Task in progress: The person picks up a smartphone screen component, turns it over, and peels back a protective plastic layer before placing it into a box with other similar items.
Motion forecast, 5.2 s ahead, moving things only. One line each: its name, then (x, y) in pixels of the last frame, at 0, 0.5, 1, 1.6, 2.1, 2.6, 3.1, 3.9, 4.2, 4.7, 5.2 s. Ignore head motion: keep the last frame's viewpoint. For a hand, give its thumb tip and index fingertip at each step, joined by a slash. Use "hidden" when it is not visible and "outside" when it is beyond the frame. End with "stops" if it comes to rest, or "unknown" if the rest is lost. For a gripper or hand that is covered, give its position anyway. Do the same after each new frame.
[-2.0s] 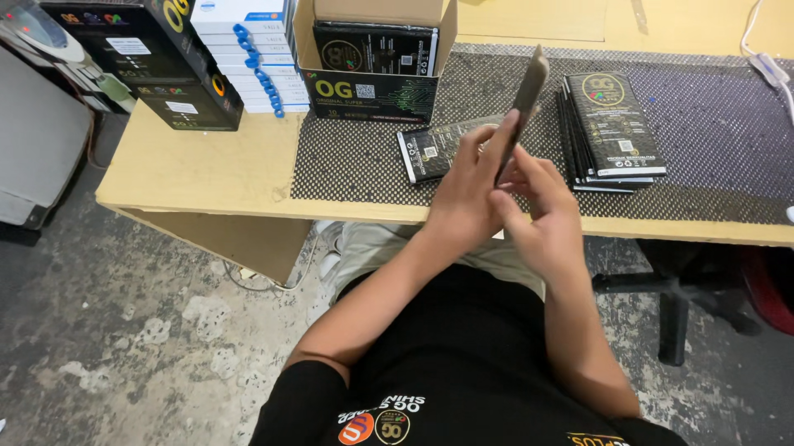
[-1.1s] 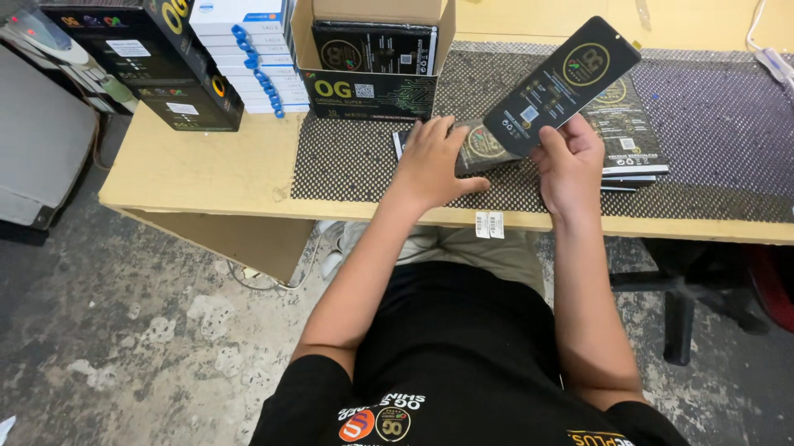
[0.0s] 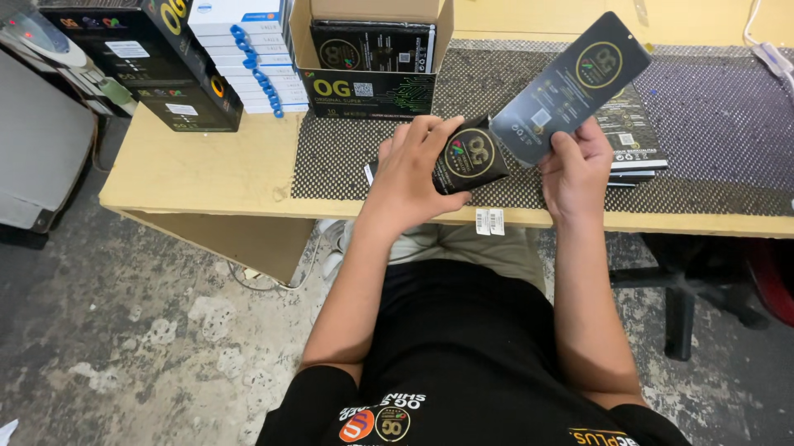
dark glass screen protector with printed film: (569, 89) (571, 86) (544, 98) (517, 111) hidden hidden hidden hidden hidden hidden hidden
black OG packaging sleeve: (449, 162) (464, 156) (467, 149) (468, 145) (492, 112) (643, 66) (613, 106) (605, 111) stops
black OG packaging sleeve: (373, 48) (373, 48) (373, 48) (373, 48) (373, 48) (373, 48) (373, 48) (373, 48) (373, 48) (373, 48) (358, 43)
left hand: (464, 202)/(461, 121) (487, 193)/(467, 110) (487, 182)/(464, 102) (490, 176)/(462, 94) (515, 146)/(450, 62) (597, 115)/(586, 39) (592, 126)/(573, 80) (568, 119)/(575, 100) (479, 120)/(484, 121) (391, 148)/(392, 140) (391, 135)/(374, 85)
right hand: (554, 128)/(559, 107) (547, 133)/(559, 115) (527, 149)/(520, 130) (516, 159)/(515, 117) (489, 209)/(507, 145) (686, 129)/(704, 100) (646, 138)/(657, 117) (643, 141)/(671, 123) (587, 155)/(587, 155) (365, 65)/(362, 54) (375, 62)/(365, 50)

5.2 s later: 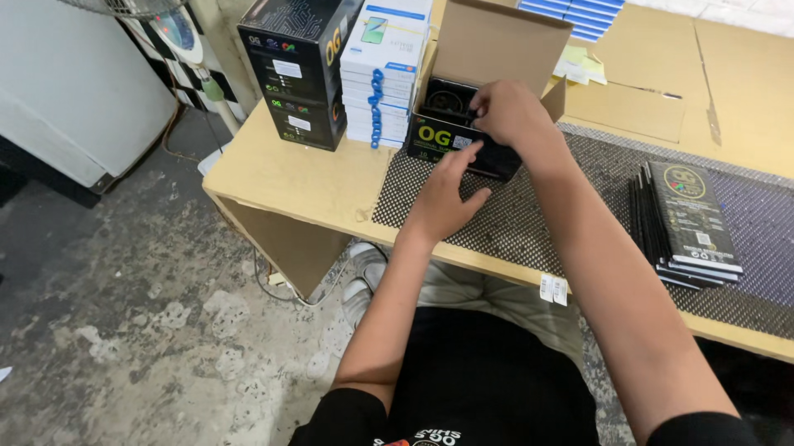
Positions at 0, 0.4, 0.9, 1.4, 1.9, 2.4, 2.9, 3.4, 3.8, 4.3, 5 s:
black OG packaging sleeve: (464, 104) (476, 99) (570, 160) (568, 192) (571, 201) (566, 203) (564, 215) (569, 228) (537, 204) (534, 192) (548, 221)
dark glass screen protector with printed film: hidden hidden hidden hidden hidden hidden hidden hidden (583, 214) (604, 200) (615, 189)
left hand: (487, 190)/(482, 144) (488, 192)/(475, 134) (525, 221)/(511, 171) (502, 204)/(528, 175) (528, 227)/(532, 182) (512, 239)/(532, 173) (527, 239)/(534, 172) (523, 254)/(532, 188) (487, 230)/(487, 166) (482, 225)/(467, 158) (489, 245)/(484, 179)
right hand: (479, 123)/(472, 112) (505, 83)/(492, 75) (599, 175)/(601, 159) (598, 206)/(601, 203) (624, 210)/(645, 212) (619, 216)/(633, 219) (610, 216)/(599, 215) (577, 232)/(568, 232) (614, 220)/(607, 221) (648, 218)/(634, 217) (662, 222)/(652, 215)

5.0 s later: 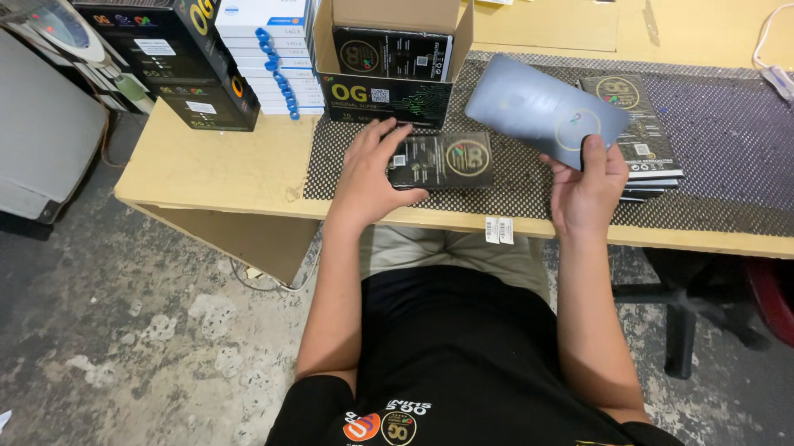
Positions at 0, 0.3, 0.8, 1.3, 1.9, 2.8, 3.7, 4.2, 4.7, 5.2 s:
black OG packaging sleeve: (437, 161) (404, 160) stops
dark glass screen protector with printed film: (546, 111) (524, 135) (515, 149) (510, 154) (512, 160) (513, 161) (506, 160) (515, 140) (503, 106) (494, 103)
left hand: (428, 197)/(410, 127) (434, 169)/(422, 126) (455, 171)/(455, 152) (462, 197)/(464, 160) (464, 215)/(475, 178) (470, 221)/(479, 186) (468, 218)/(477, 185) (477, 211)/(483, 173) (487, 188)/(480, 148) (484, 188)/(472, 146)
right hand: (595, 137)/(585, 132) (577, 142)/(565, 146) (582, 142)/(570, 145) (568, 142)/(569, 126) (571, 139)/(589, 129) (580, 139)/(592, 133) (563, 140)/(570, 138) (544, 146)/(551, 144) (501, 176)/(509, 173) (498, 213)/(505, 208)

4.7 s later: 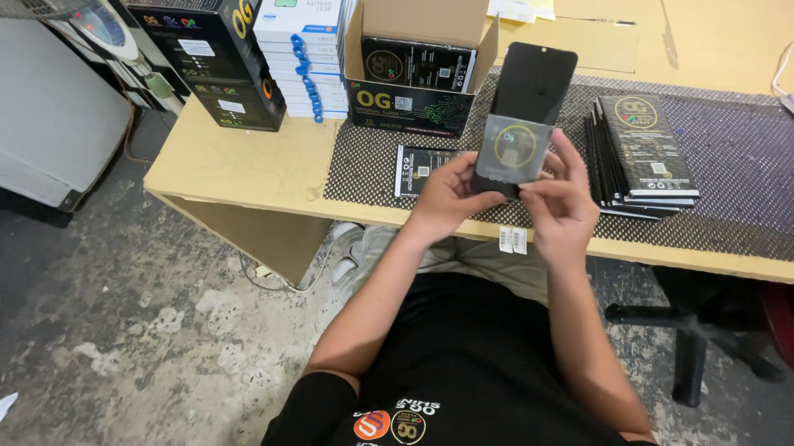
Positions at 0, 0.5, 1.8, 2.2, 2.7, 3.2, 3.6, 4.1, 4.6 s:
dark glass screen protector with printed film: (524, 120) (515, 117) (513, 121) (539, 149) (536, 159) (537, 168) stops
left hand: (504, 199)/(498, 160) (501, 199)/(491, 157) (485, 188)/(483, 153) (485, 203)/(497, 170) (479, 199)/(491, 178) (474, 196)/(487, 187) (475, 194)/(490, 187) (476, 195)/(489, 191) (481, 198)/(493, 190)
right hand: (519, 188)/(527, 185) (514, 223)/(521, 219) (562, 296)/(568, 287) (641, 198)/(649, 197) (641, 190)/(651, 188) (634, 203)/(643, 203) (636, 208)/(644, 207) (643, 213)/(647, 210) (648, 217)/(653, 214)

